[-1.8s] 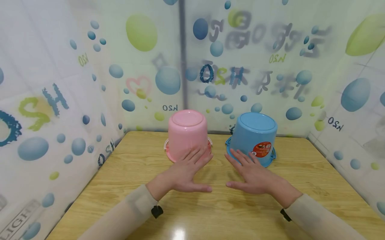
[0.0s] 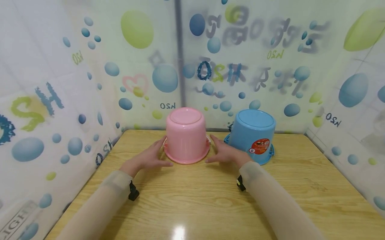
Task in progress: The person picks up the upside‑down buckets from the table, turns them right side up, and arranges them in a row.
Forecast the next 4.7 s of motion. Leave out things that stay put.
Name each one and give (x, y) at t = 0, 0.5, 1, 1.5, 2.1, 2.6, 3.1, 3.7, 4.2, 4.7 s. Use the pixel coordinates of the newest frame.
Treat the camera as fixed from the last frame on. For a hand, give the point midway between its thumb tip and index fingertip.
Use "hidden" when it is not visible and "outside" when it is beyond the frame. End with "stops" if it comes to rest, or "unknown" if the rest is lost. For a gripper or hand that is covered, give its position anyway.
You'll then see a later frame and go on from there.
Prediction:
pink plastic bucket: (186, 136) (186, 135) (186, 135) (186, 132) (185, 129) (183, 124) (183, 119) (182, 124) (182, 131) (180, 132)
left hand: (166, 149) (167, 146) (167, 143) (165, 141) (164, 139) (163, 136) (160, 132) (159, 130) (157, 134) (154, 134)
right hand: (204, 146) (200, 146) (200, 143) (199, 140) (200, 137) (200, 133) (200, 131) (202, 129) (204, 130) (202, 133)

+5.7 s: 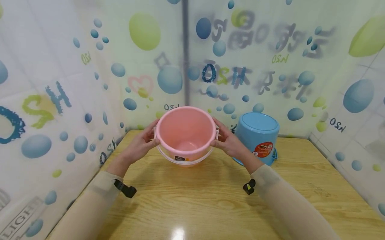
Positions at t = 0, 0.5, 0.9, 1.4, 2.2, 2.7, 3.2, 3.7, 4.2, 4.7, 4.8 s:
left hand: (158, 129) (159, 127) (161, 126) (159, 123) (159, 118) (159, 118) (151, 116) (160, 118) (186, 137) (206, 148) (210, 150)
right hand: (208, 128) (208, 125) (208, 125) (207, 122) (206, 118) (206, 117) (212, 118) (217, 135) (231, 152) (245, 159) (247, 160)

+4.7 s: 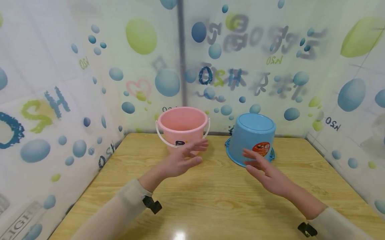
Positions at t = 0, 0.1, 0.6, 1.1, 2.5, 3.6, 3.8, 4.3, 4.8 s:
blue plastic bucket: (253, 140) (253, 140) (253, 140) (253, 140) (251, 140) (250, 132) (248, 128) (248, 124) (249, 123)
left hand: (203, 149) (207, 151) (223, 160) (226, 157) (229, 147) (229, 139) (228, 137) (226, 135) (225, 131)
right hand: (242, 159) (244, 160) (260, 165) (269, 164) (264, 157) (267, 145) (267, 143) (268, 140) (269, 136)

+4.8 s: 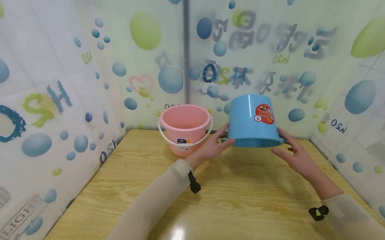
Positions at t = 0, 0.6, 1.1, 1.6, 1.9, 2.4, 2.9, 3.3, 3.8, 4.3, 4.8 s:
blue plastic bucket: (253, 123) (254, 131) (252, 133) (252, 134) (251, 134) (251, 137) (249, 145) (249, 146) (250, 143) (250, 141) (250, 138)
left hand: (228, 130) (228, 128) (225, 130) (225, 130) (224, 128) (223, 126) (224, 128) (223, 129) (225, 126) (225, 122) (225, 120)
right hand: (273, 137) (273, 135) (277, 135) (275, 138) (274, 138) (275, 135) (274, 136) (274, 137) (275, 133) (274, 130) (274, 129)

